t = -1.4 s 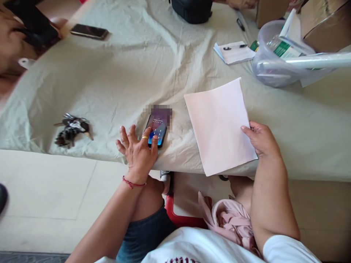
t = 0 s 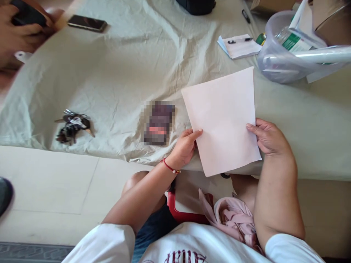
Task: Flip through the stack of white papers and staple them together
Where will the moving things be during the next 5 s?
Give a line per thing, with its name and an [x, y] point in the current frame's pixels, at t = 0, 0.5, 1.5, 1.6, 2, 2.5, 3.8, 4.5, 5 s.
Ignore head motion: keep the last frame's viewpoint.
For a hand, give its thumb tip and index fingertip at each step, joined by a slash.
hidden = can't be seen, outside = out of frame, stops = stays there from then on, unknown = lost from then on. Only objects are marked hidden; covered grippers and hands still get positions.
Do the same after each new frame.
stack of white papers: [223, 121] [226, 137] [229, 134] [229, 134] [229, 134] [232, 131] [231, 137] [231, 137] [232, 134]
left hand: [209, 128]/[206, 131] [212, 133]/[207, 131] [203, 128]/[201, 134] [204, 128]/[202, 133] [203, 127]/[202, 131] [198, 126]/[197, 131] [198, 129]/[193, 130] stops
right hand: [243, 125]/[242, 122] [242, 122]/[242, 119] [244, 121]/[249, 117] [244, 121]/[249, 117] [246, 121]/[251, 118] [256, 121]/[258, 113] [262, 117]/[267, 112] [260, 118]/[265, 112] [258, 119]/[263, 113]

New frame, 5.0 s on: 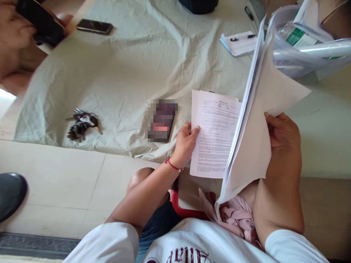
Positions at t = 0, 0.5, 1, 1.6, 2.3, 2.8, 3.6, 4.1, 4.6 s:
stack of white papers: [235, 130] [236, 129] [231, 132] [234, 131] [230, 132] [232, 126] [229, 122] [231, 120] [228, 122]
left hand: [202, 124]/[196, 128] [201, 125]/[197, 128] [199, 125]/[196, 128] [199, 128]/[195, 129] [194, 127]/[186, 114] [195, 126]/[196, 124] [191, 118]/[190, 123] [195, 120]/[192, 123] [195, 127]/[196, 125]
right hand: [261, 115]/[265, 109] [259, 116]/[263, 109] [251, 118]/[256, 113] [253, 120]/[256, 113] [251, 122]/[250, 115] [254, 117]/[255, 108] [252, 113]/[255, 105] [252, 112]/[256, 103] [248, 114]/[251, 105]

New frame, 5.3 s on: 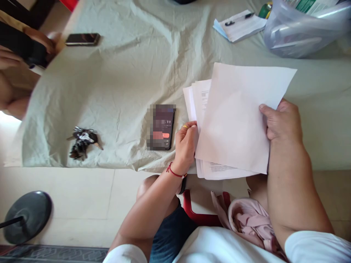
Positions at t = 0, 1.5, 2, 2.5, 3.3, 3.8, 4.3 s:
stack of white papers: [234, 121] [240, 115] [238, 112] [238, 112] [234, 114] [233, 115] [232, 116]
left hand: [198, 124]/[199, 127] [198, 122]/[193, 126] [201, 125]/[193, 117] [203, 125]/[201, 126] [197, 116]/[197, 132] [198, 121]/[196, 129] [196, 120]/[192, 127]
right hand: [258, 108]/[261, 97] [264, 107]/[268, 94] [263, 107]/[268, 93] [261, 107]/[266, 94] [257, 110]/[260, 98] stops

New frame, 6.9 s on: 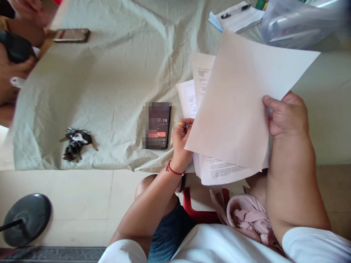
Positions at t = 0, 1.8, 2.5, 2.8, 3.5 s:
stack of white papers: [236, 108] [230, 111] [229, 113] [227, 114] [233, 113]
right hand: [260, 102]/[265, 87] [246, 87]/[256, 74] [252, 104]/[253, 93] [260, 102]/[263, 94] [268, 95]/[270, 95]

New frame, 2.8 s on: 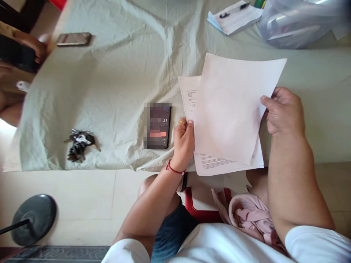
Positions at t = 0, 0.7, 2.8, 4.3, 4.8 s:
stack of white papers: [227, 113] [232, 112] [221, 125] [224, 126] [238, 120]
right hand: [259, 100]/[262, 92] [268, 93]/[269, 93] [282, 91]/[285, 82] unknown

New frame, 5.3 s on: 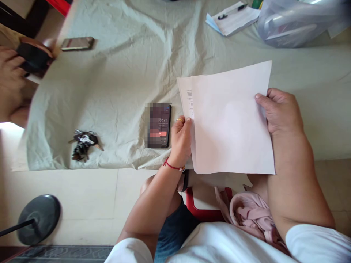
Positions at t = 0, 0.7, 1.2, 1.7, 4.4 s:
stack of white papers: [230, 121] [228, 120] [225, 121] [222, 123] [196, 140]
left hand: [193, 117]/[186, 126] [192, 116]/[188, 125] [192, 114]/[188, 125] [194, 114]/[188, 124] [189, 111]/[189, 115]

